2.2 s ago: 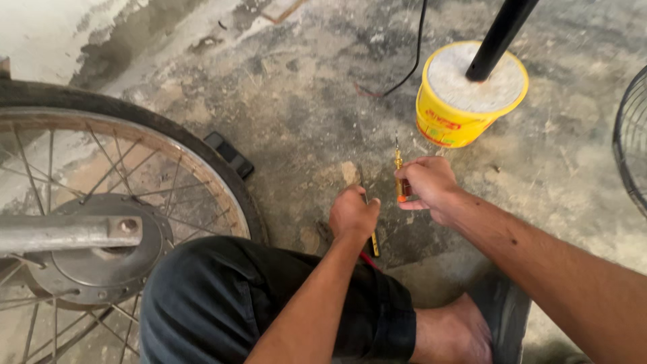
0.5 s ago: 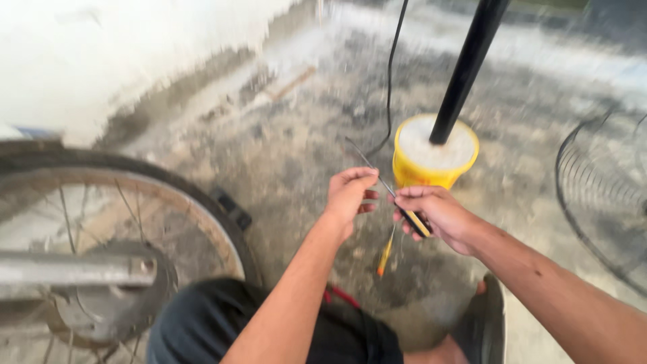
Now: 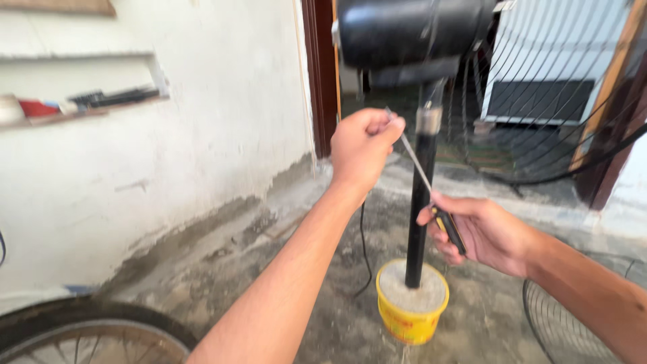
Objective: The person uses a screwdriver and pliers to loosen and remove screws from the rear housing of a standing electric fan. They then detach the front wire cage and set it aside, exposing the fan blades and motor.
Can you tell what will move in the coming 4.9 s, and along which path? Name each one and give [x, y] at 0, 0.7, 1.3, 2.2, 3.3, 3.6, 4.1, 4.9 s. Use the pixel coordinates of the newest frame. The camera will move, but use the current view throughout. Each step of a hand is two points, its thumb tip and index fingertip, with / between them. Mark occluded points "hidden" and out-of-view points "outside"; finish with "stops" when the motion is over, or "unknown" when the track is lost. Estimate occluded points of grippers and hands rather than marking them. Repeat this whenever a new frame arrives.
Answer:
long screwdriver with black and yellow handle: [429, 188] [494, 137] [497, 137] [485, 104] [481, 110] [482, 110] [484, 111] [490, 97]
black standing fan with rear wire cage: [445, 32] outside outside outside outside outside outside outside
left hand: [403, 118]/[398, 121] [480, 21]/outside [482, 22]/outside [479, 21]/outside [480, 27]/outside [480, 26]/outside [478, 28]/outside [469, 45]/outside
right hand: [434, 190]/[423, 225] [502, 141]/[471, 164] [499, 141]/[473, 169] [487, 117]/[472, 120] [478, 123]/[474, 122] [476, 125]/[475, 122] [471, 130]/[484, 117] [491, 108]/[484, 110]

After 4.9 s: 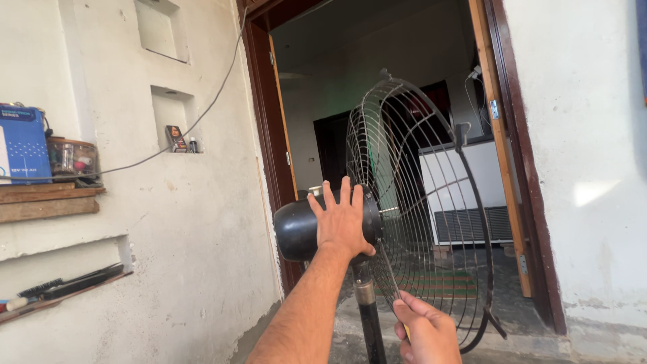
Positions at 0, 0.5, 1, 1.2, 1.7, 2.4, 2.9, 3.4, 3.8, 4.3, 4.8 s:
long screwdriver with black and yellow handle: [396, 289] [399, 289] [400, 289] [400, 289] [398, 291] [404, 297] [403, 295] [404, 293] [404, 293] [403, 296] [406, 301]
left hand: [371, 255]/[354, 185] [368, 250]/[357, 185] [364, 250]/[358, 191] [365, 251]/[362, 179] [364, 252]/[363, 180] [368, 253]/[364, 181] [377, 248]/[364, 181] [377, 248]/[363, 181] [377, 249]/[363, 181] [378, 249]/[364, 181] [377, 229]/[374, 225]
right hand: [397, 302]/[397, 295] [400, 307]/[402, 297] [404, 301]/[403, 296] [401, 300]/[399, 296] [399, 313]/[408, 297] [410, 306]/[414, 305] [408, 299]/[402, 297] [411, 298]/[403, 297] [411, 300]/[405, 300] [409, 303]/[399, 297] [414, 300]/[401, 301]

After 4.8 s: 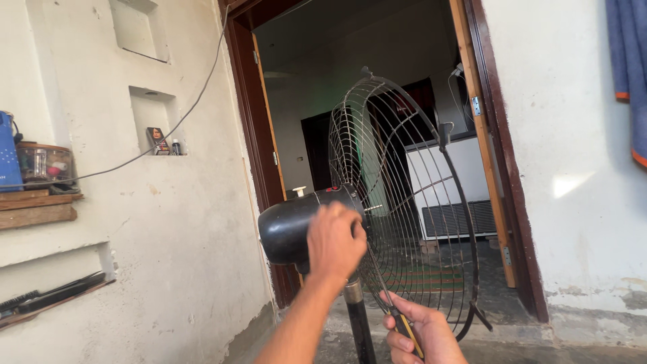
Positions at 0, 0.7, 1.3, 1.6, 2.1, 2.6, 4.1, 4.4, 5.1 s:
long screwdriver with black and yellow handle: [389, 298] [391, 296] [394, 299] [393, 296] [395, 294] [394, 289] [397, 295] [392, 288] [398, 287]
left hand: [359, 227]/[356, 224] [370, 248]/[374, 254] [370, 249]/[373, 252] [370, 249]/[373, 247] [369, 247]/[369, 242] [368, 245]/[364, 240] [345, 251]/[334, 184] stops
right hand: [397, 296]/[385, 298] [405, 306]/[394, 320] [406, 302]/[394, 320] [407, 303]/[395, 321] [418, 301]/[396, 315] [412, 300]/[393, 309] [398, 313]/[411, 311] [407, 291]/[407, 311] [406, 294]/[402, 305]

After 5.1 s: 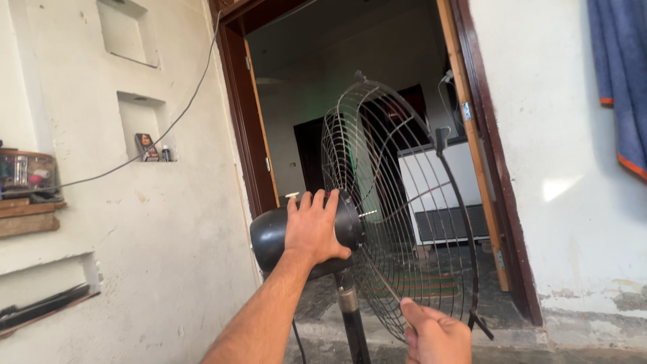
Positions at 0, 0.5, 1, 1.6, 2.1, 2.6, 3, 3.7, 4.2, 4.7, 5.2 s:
long screwdriver with black and yellow handle: [396, 295] [400, 299] [393, 297] [396, 300] [396, 298] [395, 297] [394, 305] [386, 308] [385, 296] [383, 318] [389, 304]
left hand: [345, 256]/[332, 191] [347, 256]/[333, 190] [351, 256]/[332, 191] [357, 253]/[333, 191] [358, 252]/[333, 191] [355, 259]/[334, 195] [348, 263]/[334, 191] stops
right hand: [405, 303]/[401, 314] [398, 311]/[411, 302] [396, 306]/[405, 299] [399, 311]/[407, 301] [398, 311]/[407, 301] [389, 310]/[398, 297] [385, 313]/[395, 302] [382, 323]/[392, 304] [403, 354]/[390, 296] [385, 335]/[388, 309] [387, 313]/[392, 308]

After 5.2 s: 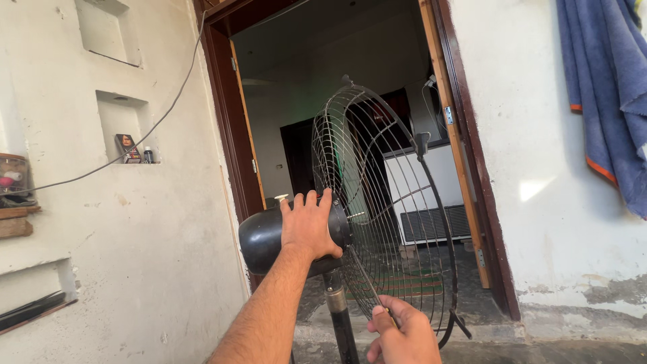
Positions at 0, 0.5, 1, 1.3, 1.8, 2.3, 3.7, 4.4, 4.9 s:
long screwdriver with black and yellow handle: [378, 299] [372, 294] [370, 307] [372, 309] [373, 312] [367, 295] [400, 175] [401, 172] [422, 144]
left hand: [338, 257]/[325, 188] [339, 249]/[331, 244] [349, 243]/[349, 249] [349, 243]/[348, 250] [345, 242]/[346, 250] [345, 242]/[349, 252] [341, 243]/[352, 251] [339, 246]/[352, 255] [346, 243]/[346, 251]
right hand: [377, 308]/[382, 304] [374, 308]/[372, 305] [369, 322]/[369, 314] [371, 322]/[370, 314] [372, 323]/[373, 313] [375, 315]/[367, 281] [389, 205]/[405, 205] [393, 197]/[426, 190] [399, 163]/[430, 168]

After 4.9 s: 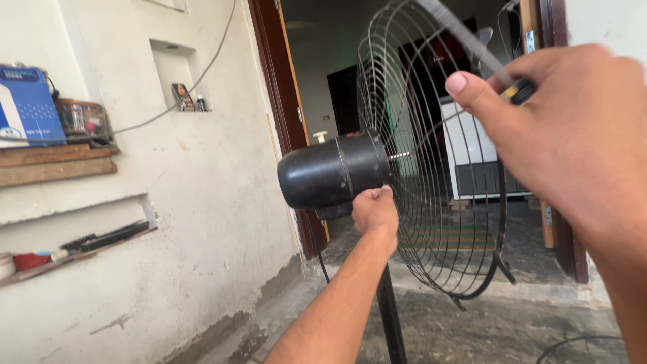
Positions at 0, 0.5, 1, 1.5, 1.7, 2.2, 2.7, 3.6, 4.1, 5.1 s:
long screwdriver with black and yellow handle: [490, 63] [406, 232] [408, 247] [405, 242] [404, 241] [406, 244] [406, 245] [406, 242] [405, 243] [406, 248]
black standing fan with rear wire cage: [371, 165] [373, 172] [373, 176] [375, 176] [375, 176] [375, 178] [375, 177] [374, 174] stops
left hand: [387, 189]/[388, 196] [385, 191]/[373, 144] [385, 195]/[369, 135] [387, 195]/[369, 136] [388, 196]/[370, 136] [387, 198]/[370, 139] [388, 198]/[370, 140] [373, 202]/[366, 128] stops
right hand: [459, 87]/[497, 94] [399, 239]/[397, 246] [405, 254]/[413, 242] [398, 247]/[407, 237] [401, 246]/[404, 238] [404, 252]/[409, 244] [404, 254]/[407, 245] [409, 253]/[410, 239] [402, 255]/[409, 240] [403, 258]/[411, 247]

